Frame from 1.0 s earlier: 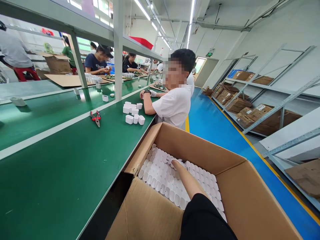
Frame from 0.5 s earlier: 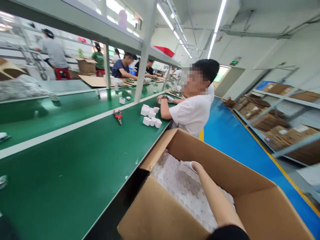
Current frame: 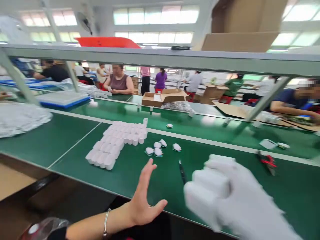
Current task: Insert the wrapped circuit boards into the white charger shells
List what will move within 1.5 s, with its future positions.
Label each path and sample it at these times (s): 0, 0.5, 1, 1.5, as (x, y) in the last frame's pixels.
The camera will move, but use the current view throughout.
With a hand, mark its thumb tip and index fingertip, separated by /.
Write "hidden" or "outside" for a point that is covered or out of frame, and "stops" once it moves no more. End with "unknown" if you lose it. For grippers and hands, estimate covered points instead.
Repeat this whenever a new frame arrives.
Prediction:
bunch of white charger shells: (207, 190) (115, 139) (95, 131) (93, 129)
left hand: (158, 198)/(152, 171) (88, 169)/(84, 151) (73, 143)/(79, 137) (90, 139)/(78, 129)
right hand: (176, 182)/(183, 165) (114, 138)/(122, 133) (91, 132)/(96, 119) (76, 134)/(84, 133)

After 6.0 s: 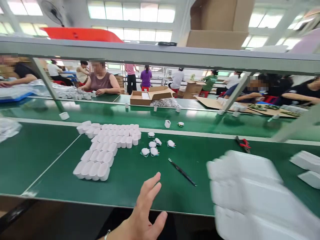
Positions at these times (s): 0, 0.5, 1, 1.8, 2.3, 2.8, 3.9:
white charger shell: hidden hidden (132, 167) (139, 168) (141, 181) (150, 187) (148, 194)
wrapped circuit board: (181, 124) (181, 124) (181, 124) (181, 124) (181, 124) (150, 126) (158, 205)
left hand: (160, 211)/(159, 184) (82, 176)/(77, 160) (101, 170)/(108, 161) (143, 179)/(141, 178) (144, 176)/(146, 174) (148, 204)/(155, 179) (143, 199)/(154, 190)

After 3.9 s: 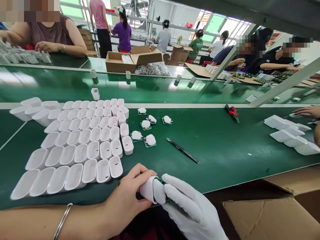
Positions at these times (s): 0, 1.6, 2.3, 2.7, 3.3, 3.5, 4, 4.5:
left hand: (146, 196)/(159, 183) (146, 192)/(160, 179) (143, 194)/(160, 176) (144, 193)/(160, 176) (143, 193)/(161, 178) stops

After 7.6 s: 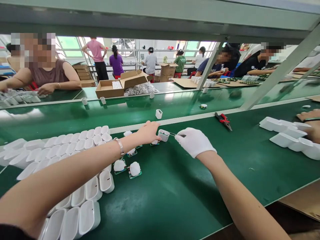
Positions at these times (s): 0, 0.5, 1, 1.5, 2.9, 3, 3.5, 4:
white charger shell: (163, 135) (168, 135) (168, 135) (162, 130) (109, 121) stops
black tweezers: (178, 135) (178, 134) (179, 134) (179, 135) (153, 145) (155, 145) (163, 143) (161, 147)
white charger shell: (106, 181) (106, 181) (106, 181) (106, 181) (106, 181) (106, 181) (108, 182) (120, 187)
left hand: (159, 139)/(159, 128) (167, 137)/(169, 135) (166, 139)/(169, 134) (161, 133)/(161, 130) (114, 143)/(115, 140) (112, 164)/(114, 158) (107, 189)/(100, 193) (116, 199)/(117, 183)
right hand: (178, 134)/(177, 139) (179, 134)/(179, 139) (180, 134)/(179, 140) (181, 136)/(179, 139) (154, 146)/(150, 139) (158, 145)/(150, 141) (159, 144)/(160, 136) (159, 150)/(156, 143)

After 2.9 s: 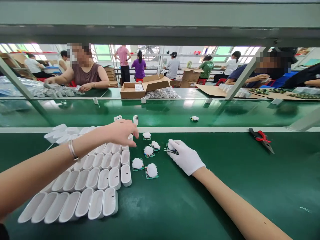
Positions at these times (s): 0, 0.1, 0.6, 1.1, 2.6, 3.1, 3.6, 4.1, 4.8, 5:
black tweezers: (171, 151) (174, 152) (182, 151) (180, 155) (166, 201) (163, 204) (166, 195) (165, 200) (169, 183) (168, 184)
white charger shell: (126, 175) (126, 175) (126, 177) (135, 184) (141, 176) (141, 175) (144, 177) (144, 178) (142, 171) (141, 171)
wrapped circuit board: (170, 147) (170, 147) (178, 149) (176, 153) (153, 177) (152, 177) (158, 181) (157, 181) (160, 173) (160, 173)
left hand: (135, 141)/(136, 139) (133, 160)/(134, 155) (125, 182)/(119, 185) (132, 195)/(134, 180) (141, 179)/(159, 162) (141, 178)/(158, 162) (140, 181)/(155, 150) (141, 183)/(155, 151) (142, 176)/(150, 148) (142, 176)/(150, 148)
right hand: (172, 152)/(168, 144) (176, 152)/(168, 147) (177, 151)/(179, 144) (177, 157)/(174, 150) (161, 178)/(156, 176) (159, 181)/(152, 172) (167, 186)/(153, 168) (163, 186)/(152, 169) (165, 175)/(158, 162) (165, 174)/(159, 165)

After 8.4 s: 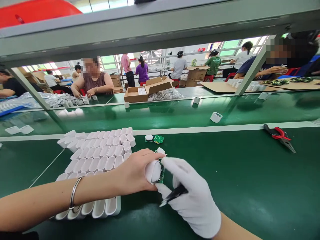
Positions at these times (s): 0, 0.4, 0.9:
black tweezers: (174, 195) (182, 166) hidden
white charger shell: (153, 171) (155, 176) (150, 162)
wrapped circuit board: (158, 172) (160, 177) (151, 163)
left hand: (162, 187)/(167, 158) (170, 210)/(176, 168) (155, 173)/(159, 165)
right hand: (163, 177)/(158, 158) (156, 173)/(153, 166) (180, 159)/(166, 148)

